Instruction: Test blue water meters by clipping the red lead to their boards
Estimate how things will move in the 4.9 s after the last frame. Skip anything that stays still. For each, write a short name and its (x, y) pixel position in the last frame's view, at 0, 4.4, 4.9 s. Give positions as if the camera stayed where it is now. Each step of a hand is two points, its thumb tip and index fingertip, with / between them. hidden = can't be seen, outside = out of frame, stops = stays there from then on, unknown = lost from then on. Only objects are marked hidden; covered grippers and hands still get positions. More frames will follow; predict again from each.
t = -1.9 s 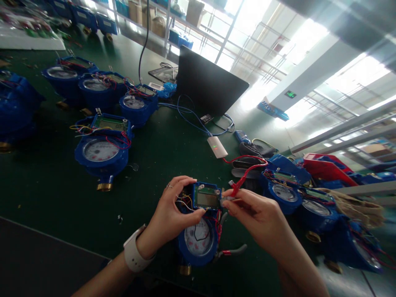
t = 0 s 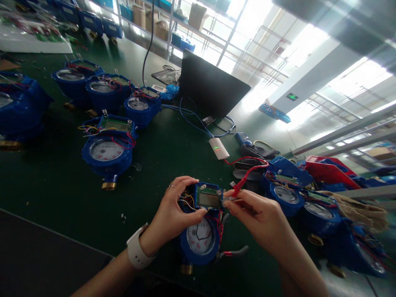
red test lead: (243, 180) (274, 207) (274, 207)

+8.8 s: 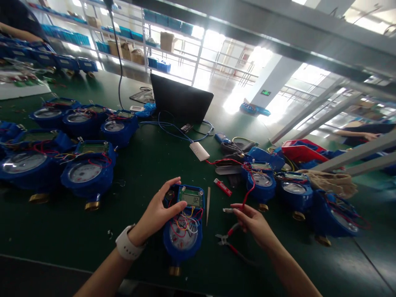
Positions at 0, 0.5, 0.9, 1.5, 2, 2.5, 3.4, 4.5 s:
blue water meter: (184, 221) (188, 229) stops
red test lead: (247, 196) (233, 187) (222, 185) (220, 185) (218, 183) (216, 182) (213, 180) (212, 180)
left hand: (184, 201)/(181, 180) (182, 211)/(179, 191) (183, 211)/(180, 191) stops
right hand: (233, 207)/(232, 206) (216, 205)/(212, 198) (208, 207)/(206, 204) (207, 206)/(206, 203) (208, 206)/(205, 204) (205, 204)/(202, 202) stops

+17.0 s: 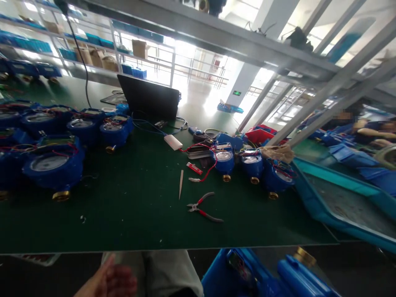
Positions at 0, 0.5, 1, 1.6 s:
blue water meter: hidden (154, 203) (145, 202) (138, 196)

